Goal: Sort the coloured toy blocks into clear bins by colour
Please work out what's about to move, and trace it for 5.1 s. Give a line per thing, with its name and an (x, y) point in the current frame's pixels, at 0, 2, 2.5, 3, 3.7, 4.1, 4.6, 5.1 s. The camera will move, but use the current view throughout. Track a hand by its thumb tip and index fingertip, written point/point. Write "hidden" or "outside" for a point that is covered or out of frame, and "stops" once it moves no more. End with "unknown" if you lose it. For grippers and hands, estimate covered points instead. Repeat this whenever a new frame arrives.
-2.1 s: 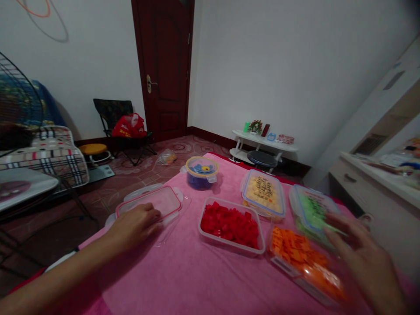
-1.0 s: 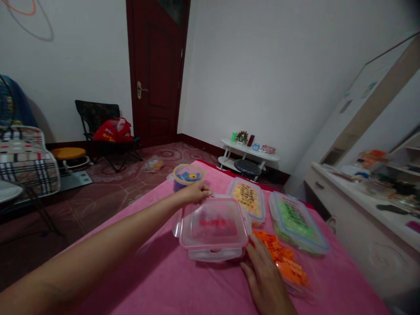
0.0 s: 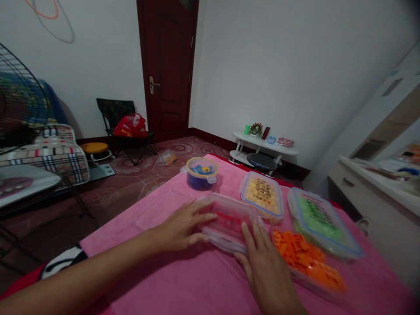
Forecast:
transparent lid: (308, 256) (310, 256) (313, 256) (312, 256) (307, 256) (320, 257) (311, 256) (307, 254)
clear bin for orange blocks: (307, 264) (311, 266) (313, 266) (312, 267) (309, 266) (319, 268) (319, 268) (314, 265)
left hand: (203, 233)/(214, 211) outside/(288, 270) (282, 306)/(278, 252) (283, 311)/(278, 250) (273, 294)/(283, 257) (280, 294)/(283, 241) (280, 298)/(275, 244) (272, 296)/(280, 251)
right hand: (240, 251)/(242, 225) (349, 251)/(347, 244) unknown

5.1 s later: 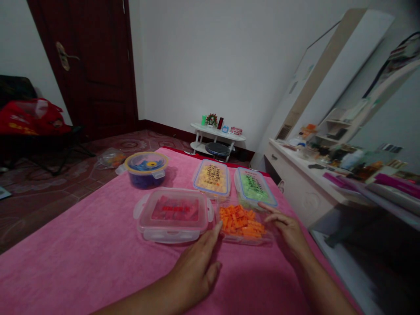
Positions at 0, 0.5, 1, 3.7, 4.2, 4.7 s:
clear bin for red blocks: (174, 227) (174, 227) (174, 227) (204, 214) (209, 219) (200, 212)
transparent lid: (243, 219) (246, 223) (262, 225) (267, 226) stops
clear bin for orange blocks: (243, 227) (246, 231) (259, 233) (265, 232) stops
orange toy blocks: (241, 221) (244, 225) (259, 228) (265, 228) stops
left hand: (215, 266)/(220, 225) (219, 274)/(225, 233) (237, 265)/(244, 223) (160, 186)/(175, 185) (165, 242)/(179, 186) (167, 257)/(181, 205)
right hand: (269, 219)/(267, 221) (266, 216)/(265, 207) unknown

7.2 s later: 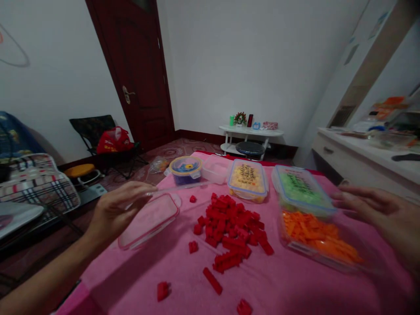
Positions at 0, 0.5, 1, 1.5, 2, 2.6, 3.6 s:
transparent lid: (172, 191) (151, 219) (152, 218) (147, 221) stops
clear bin for orange blocks: (318, 242) (318, 240) (317, 238) (293, 213) (248, 198) (237, 198) (327, 245)
orange toy blocks: (317, 236) (316, 235) (316, 233) (293, 211) (249, 198) (241, 213) (240, 242)
left hand: (152, 199)/(155, 193) (126, 219)/(135, 217) (147, 233)/(152, 236) (155, 222)/(159, 202) unknown

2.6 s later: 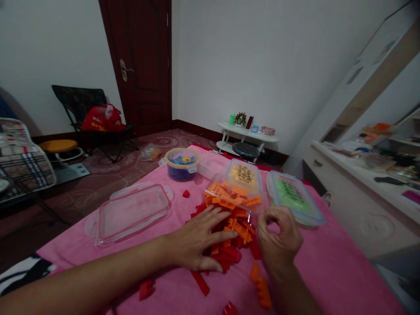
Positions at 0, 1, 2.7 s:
clear bin for orange blocks: (235, 199) (312, 253) (290, 249)
large blue-rimmed lid: (293, 196) (293, 196) (284, 164)
orange toy blocks: (236, 214) (230, 243) (230, 243)
left hand: (221, 276)/(237, 235) (219, 212)/(225, 201) (206, 198)/(213, 191)
right hand: (266, 215)/(264, 220) (337, 232)/(340, 235) (305, 176)/(322, 180)

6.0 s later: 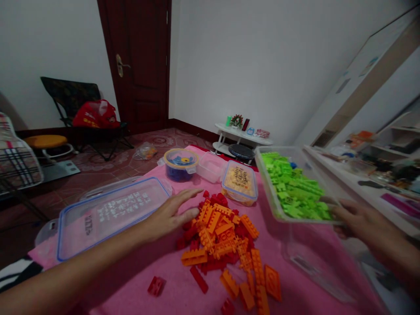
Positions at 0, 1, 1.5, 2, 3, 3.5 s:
clear bin for green blocks: (295, 186) (235, 196) (236, 194) (252, 193) (283, 194) (283, 194)
green toy blocks: (294, 187) (229, 212) (221, 219) (222, 228) stops
right hand: (324, 206)/(321, 205) (268, 212)/(263, 197) (274, 224)/(268, 203) (297, 228)/(292, 207) (307, 196)/(312, 208) (248, 199)/(239, 182)

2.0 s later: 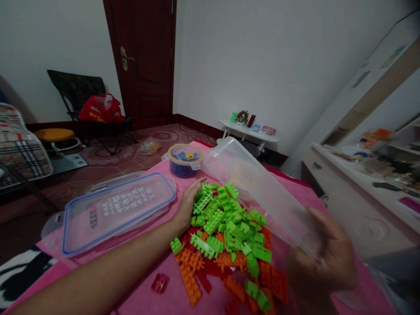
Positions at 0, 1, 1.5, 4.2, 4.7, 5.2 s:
clear bin for green blocks: (262, 192) (305, 196) stops
small blue-rimmed lid: (248, 173) (248, 173) (247, 173) (93, 202) (106, 204) (121, 206)
left hand: (200, 185)/(206, 178) (210, 190)/(213, 188) unknown
right hand: (312, 233)/(307, 210) (318, 197)/(322, 210) (254, 198)/(246, 180) (277, 186)/(268, 184) (275, 192)/(272, 189) (256, 198)/(255, 198)

